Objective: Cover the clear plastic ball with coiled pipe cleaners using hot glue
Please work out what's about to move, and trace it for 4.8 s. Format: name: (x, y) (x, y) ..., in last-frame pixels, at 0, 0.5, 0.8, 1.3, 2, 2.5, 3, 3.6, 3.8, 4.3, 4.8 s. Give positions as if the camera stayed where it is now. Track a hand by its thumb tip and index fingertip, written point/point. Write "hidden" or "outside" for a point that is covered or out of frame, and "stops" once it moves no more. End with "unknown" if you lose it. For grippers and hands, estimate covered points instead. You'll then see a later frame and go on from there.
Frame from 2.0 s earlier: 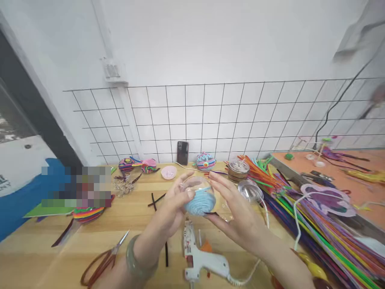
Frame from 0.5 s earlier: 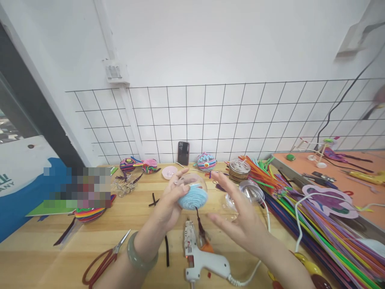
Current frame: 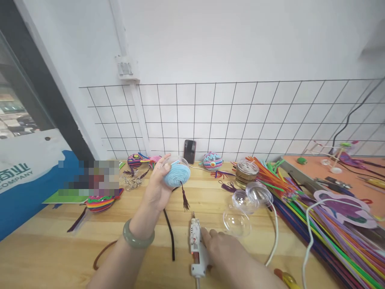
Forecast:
clear plastic ball with blue coil and tassel: (177, 173) (173, 170) (170, 168) (177, 172) (181, 173) stops
white hot glue gun: (198, 248) (194, 237) (220, 199) (249, 200) (246, 201) (246, 200) (246, 201) (246, 200) (246, 201) (246, 200) (249, 197)
left hand: (171, 164)/(170, 156) (167, 165)/(165, 154) (165, 163)/(160, 152) (179, 174)/(168, 154) (182, 177)/(173, 155) stops
right hand: (219, 266)/(203, 240) (209, 246)/(200, 240) (217, 204)/(219, 212) (229, 209)/(226, 217) (229, 210)/(231, 225) (229, 208)/(231, 221) (228, 208)/(231, 223) (229, 210)/(235, 226) (228, 208)/(233, 225) (229, 209)/(237, 228) (230, 206)/(231, 220)

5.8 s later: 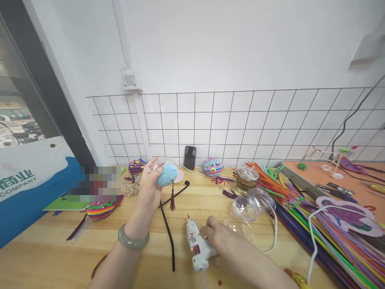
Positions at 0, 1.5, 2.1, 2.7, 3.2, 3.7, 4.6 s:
clear plastic ball with blue coil and tassel: (165, 172) (214, 208) (215, 214) stops
white hot glue gun: (199, 246) (208, 258) stops
left hand: (163, 165)/(158, 159) (210, 200)/(214, 187) (214, 211)/(217, 190) (214, 213)/(218, 193) (213, 216)/(216, 193) (215, 219)/(217, 193) (214, 221)/(216, 194)
right hand: (220, 261)/(205, 248) (219, 226)/(219, 188) (221, 230)/(216, 192) (222, 232)/(214, 194) (224, 233)/(215, 195) (223, 233)/(213, 196) (220, 230)/(211, 196)

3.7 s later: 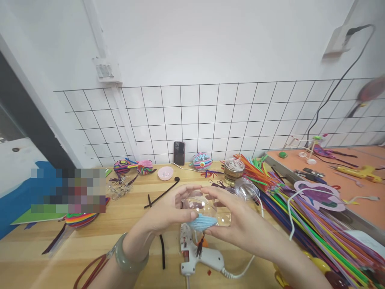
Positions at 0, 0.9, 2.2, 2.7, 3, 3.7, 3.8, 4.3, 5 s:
clear plastic ball with blue coil and tassel: (200, 211) (199, 211) (195, 200) (192, 198) (192, 199) (165, 175) (163, 175) (161, 173) (165, 173)
white hot glue gun: (194, 254) (194, 254) (194, 254) (194, 254) (194, 254) (188, 249) (188, 249) (209, 198) (220, 194)
left hand: (200, 215)/(203, 188) (199, 217)/(202, 189) (194, 202)/(196, 181) (191, 197)/(192, 180) (191, 196)/(192, 180) (166, 173)/(162, 163) (164, 173)/(160, 162) (162, 172)/(156, 160) (171, 178)/(159, 159)
right hand: (209, 228)/(199, 191) (206, 225)/(197, 191) (201, 215)/(197, 182) (202, 216)/(195, 188) (204, 213)/(198, 189) (205, 249)/(198, 249) (205, 247)/(198, 248) (205, 206)/(207, 209) (212, 203)/(209, 218)

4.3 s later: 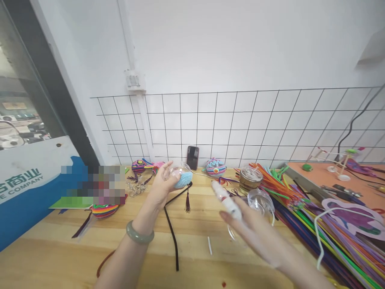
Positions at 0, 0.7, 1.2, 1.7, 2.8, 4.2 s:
clear plastic ball with blue coil and tassel: (180, 175) (185, 175) (185, 176) (186, 176) (187, 177) (171, 170)
white hot glue gun: (229, 204) (244, 199) (241, 201) (243, 201) (243, 201) (224, 203)
left hand: (182, 174)/(175, 162) (191, 180)/(179, 162) (191, 182)/(180, 162) (192, 181)/(181, 162) (193, 181)/(183, 163) (179, 172)/(165, 156)
right hand: (223, 211)/(224, 216) (233, 209)/(228, 223) (232, 209)/(226, 227) (233, 210)/(230, 231) (233, 210)/(236, 236) (220, 210)/(220, 216)

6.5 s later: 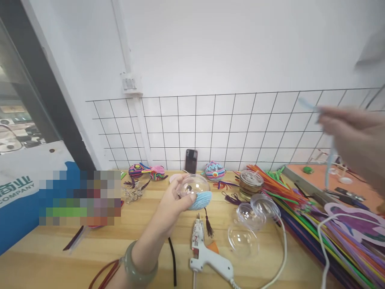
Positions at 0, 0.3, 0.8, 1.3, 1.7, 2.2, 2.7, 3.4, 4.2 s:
clear plastic ball with blue coil and tassel: (196, 192) (201, 199) (208, 208) (211, 211) (212, 212) stops
light blue pipe cleaner: (331, 144) (270, 210) (299, 218) (292, 216) (289, 218) (286, 217) (288, 218) (292, 218) (294, 218)
left hand: (196, 192)/(190, 176) (202, 200)/(197, 180) (211, 211)/(205, 187) (214, 212)/(207, 190) (215, 213)/(208, 191) (215, 213)/(208, 191) (215, 212)/(207, 190) stops
right hand: (313, 128)/(306, 126) (249, 205)/(245, 212) (247, 220)/(235, 215) (248, 218)/(230, 213) (249, 218)/(226, 215) (246, 219)/(225, 215) (244, 219)/(224, 212) (244, 218)/(225, 211) (242, 217)/(225, 211)

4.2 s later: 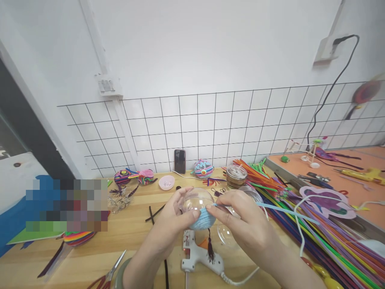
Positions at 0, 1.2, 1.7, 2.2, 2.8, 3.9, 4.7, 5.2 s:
light blue pipe cleaner: (266, 206) (263, 208) (267, 215) (264, 209) (262, 216) (267, 228) (268, 221) (262, 221)
left hand: (199, 208)/(194, 188) (199, 209)/(192, 191) (194, 205)/(190, 188) (195, 204)/(191, 188) (194, 204)/(191, 188) (195, 203)/(193, 188) stops
right hand: (223, 211)/(207, 208) (222, 211)/(208, 206) (223, 209)/(211, 205) (222, 210)/(209, 204) (222, 210)/(207, 205) (215, 216)/(205, 203) (216, 212)/(207, 202) (217, 211)/(210, 201)

